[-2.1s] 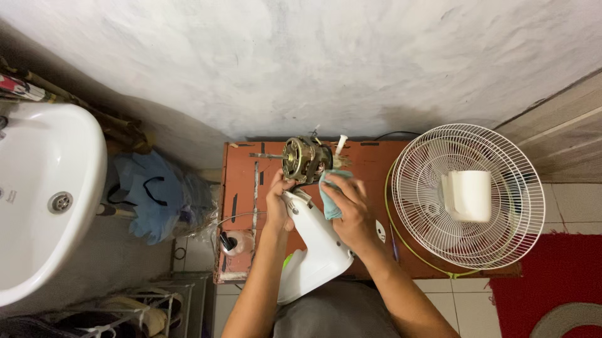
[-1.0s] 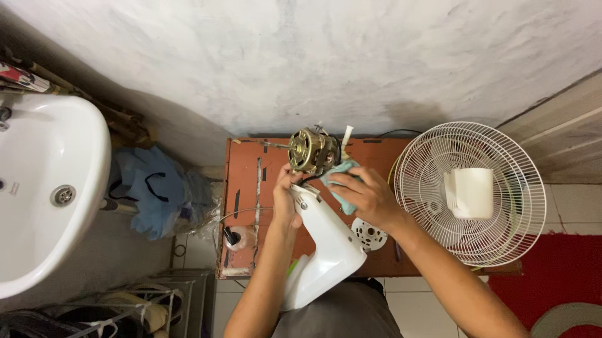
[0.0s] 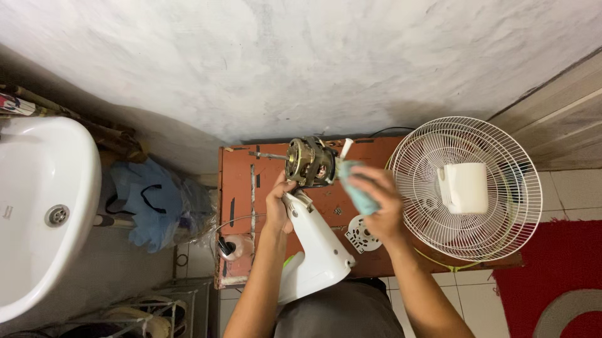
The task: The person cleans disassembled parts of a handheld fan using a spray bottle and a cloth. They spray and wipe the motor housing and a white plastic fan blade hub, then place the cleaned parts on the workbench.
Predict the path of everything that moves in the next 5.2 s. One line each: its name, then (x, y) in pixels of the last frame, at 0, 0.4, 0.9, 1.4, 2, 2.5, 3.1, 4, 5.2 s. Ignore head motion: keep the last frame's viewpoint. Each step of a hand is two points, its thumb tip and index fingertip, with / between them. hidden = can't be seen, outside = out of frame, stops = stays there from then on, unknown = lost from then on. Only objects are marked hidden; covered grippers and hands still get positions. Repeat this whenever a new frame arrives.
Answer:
white fan body with exposed motor: (307, 217) (315, 218) (332, 218) (358, 211) (350, 216) (326, 206) (301, 207) (304, 207) (309, 205)
light blue cloth: (357, 188) (369, 182) (396, 180) (423, 168) (403, 175) (362, 163) (336, 170) (337, 175) (373, 182)
left hand: (291, 184)/(297, 166) (305, 187)/(315, 166) (329, 192)/(335, 168) (338, 170)/(349, 165) (319, 180)/(336, 188) (328, 182)/(319, 167) (292, 172)/(306, 173) (293, 169)/(305, 173) (296, 168)/(315, 170)
right hand: (349, 192)/(348, 180) (357, 185)/(360, 171) (381, 181)/(391, 164) (411, 171)/(415, 156) (392, 176)/(394, 165) (354, 165)/(354, 153) (325, 178)/(321, 165) (337, 189)/(327, 173) (362, 180)/(366, 162)

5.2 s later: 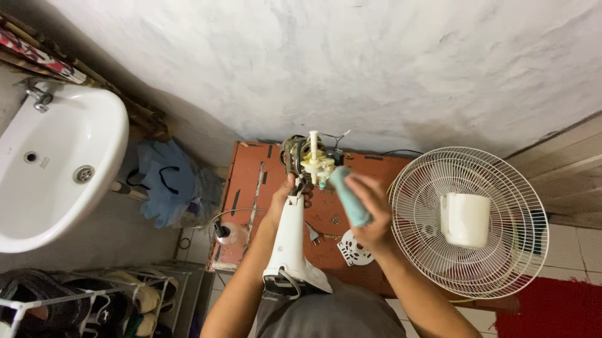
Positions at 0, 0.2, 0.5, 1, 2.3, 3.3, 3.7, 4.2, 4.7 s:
white fan body with exposed motor: (293, 209) (298, 210) (296, 211) (301, 210) (297, 222) (304, 227) (310, 230) (312, 231) (308, 225)
light blue cloth: (350, 197) (346, 177) (343, 201) (350, 194) (357, 204) (363, 190) (378, 191) (377, 200) (367, 204)
left hand: (287, 173)/(306, 179) (294, 176)/(309, 180) (292, 174)/(308, 181) (298, 173)/(314, 180) (296, 187)/(309, 192) (309, 194)/(320, 190) (317, 200)/(326, 189) (317, 200)/(325, 195) (311, 192)/(316, 191)
right hand: (341, 194)/(345, 178) (338, 176)/(343, 160) (335, 204)/(341, 186) (330, 195)/(351, 177) (348, 203)/(349, 188) (358, 196)/(346, 186) (371, 202)/(357, 196) (375, 207)/(363, 201) (360, 218)/(349, 201)

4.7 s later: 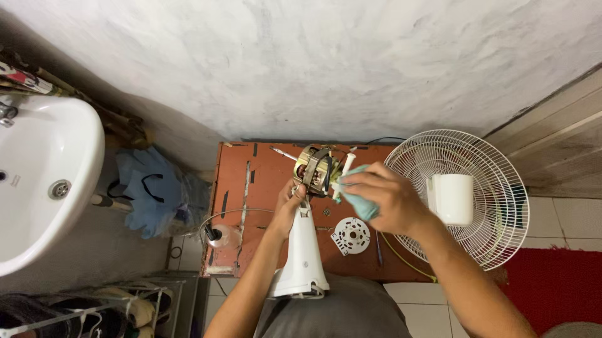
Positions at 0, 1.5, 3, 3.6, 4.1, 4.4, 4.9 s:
white fan body with exposed motor: (303, 220) (312, 215) (329, 212) (314, 202) (312, 199) (313, 200) (314, 211)
light blue cloth: (359, 192) (374, 180) (394, 175) (376, 171) (357, 174) (362, 174) (362, 182)
left hand: (303, 187)/(308, 185) (301, 177)/(323, 187) (341, 199)/(322, 174) (331, 192)/(308, 159) (322, 190)/(306, 156) (322, 193)/(308, 158) (337, 204)/(326, 163)
right hand: (353, 207)/(342, 191) (364, 191)/(362, 166) (381, 184)/(382, 166) (365, 172)/(359, 157) (343, 181)/(337, 171) (350, 180)/(346, 171) (353, 183)/(347, 175)

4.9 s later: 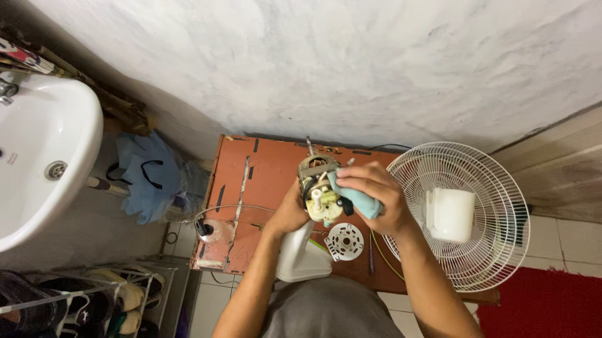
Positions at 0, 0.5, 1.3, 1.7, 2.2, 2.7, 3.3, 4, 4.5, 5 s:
white fan body with exposed motor: (307, 218) (306, 220) (309, 220) (310, 222) (307, 223) (309, 219) (328, 222) (355, 233) (338, 230) (299, 218)
light blue cloth: (357, 195) (351, 196) (357, 190) (352, 196) (343, 200) (348, 204) (361, 193) (381, 209) (382, 198) (315, 176)
left hand: (330, 213)/(323, 170) (331, 213)/(322, 171) (332, 216)/(324, 173) (332, 218)/(326, 175) (327, 217)/(320, 183) (317, 205)/(319, 186) (340, 202)/(338, 180) (357, 222)/(340, 188) (304, 208)/(325, 183) (257, 194)/(286, 176)
right hand: (348, 195)/(342, 186) (345, 199)/(336, 188) (345, 195)/(343, 178) (348, 201)/(341, 183) (340, 209)/(335, 190) (342, 213)/(339, 198) (352, 198)/(355, 181) (368, 211)/(366, 193) (372, 203)/(381, 185) (308, 182)/(303, 165)

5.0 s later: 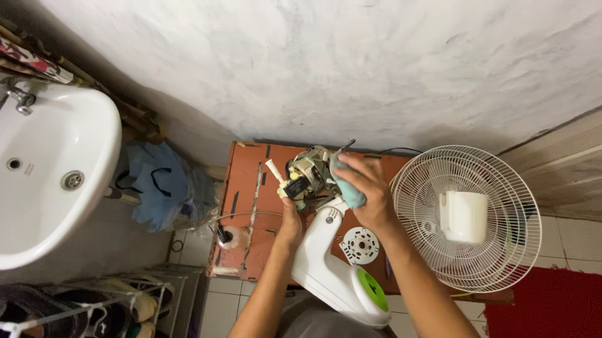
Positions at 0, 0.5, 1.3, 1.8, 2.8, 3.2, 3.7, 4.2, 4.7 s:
white fan body with exposed motor: (325, 223) (305, 229) (292, 222) (290, 222) (289, 225) (301, 227) (324, 227) (336, 225) (341, 216)
light blue cloth: (346, 181) (315, 171) (313, 185) (303, 172) (312, 169) (336, 171) (354, 187) (369, 174) (384, 163)
left hand: (284, 201)/(308, 182) (267, 203)/(304, 192) (254, 191)/(292, 183) (251, 193)/(291, 183) (250, 193)/(292, 185) (256, 196)/(297, 183) (271, 201)/(307, 179) (287, 206)/(322, 187) (298, 195)/(324, 173)
right hand: (338, 187)/(335, 171) (312, 177)/(300, 158) (305, 186)/(301, 171) (301, 185)/(291, 163) (308, 173)/(304, 154) (331, 178)/(333, 154) (349, 194)/(341, 178) (366, 185)/(356, 168) (374, 165)/(373, 149)

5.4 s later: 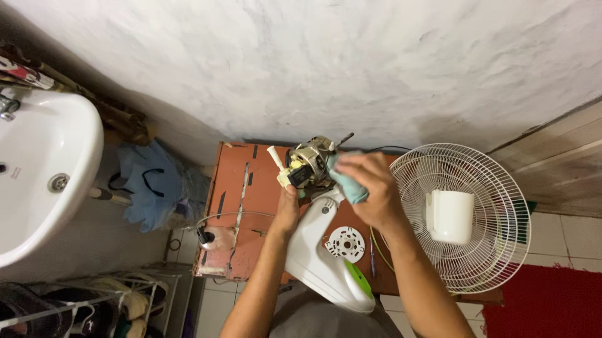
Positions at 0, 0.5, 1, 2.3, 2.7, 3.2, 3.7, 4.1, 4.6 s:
white fan body with exposed motor: (318, 216) (316, 215) (316, 216) (310, 218) (313, 216) (321, 217) (320, 217) (310, 206) (310, 216)
light blue cloth: (348, 178) (355, 170) (354, 189) (325, 204) (333, 203) (350, 173) (350, 168) (350, 158) (354, 166)
left hand: (289, 187)/(303, 166) (288, 188)/(304, 167) (287, 187)/(305, 166) (297, 183)/(310, 168) (298, 183)/(307, 165) (302, 190)/(312, 166) (303, 189)/(305, 166) (269, 172)/(310, 158) (269, 173)/(313, 163)
right hand: (334, 182)/(335, 165) (351, 171)/(346, 156) (343, 192)/(342, 179) (325, 212)/(310, 190) (334, 211)/(322, 189) (344, 175)/(339, 158) (342, 169)/(338, 156) (345, 160)/(342, 143) (346, 168)/(350, 150)

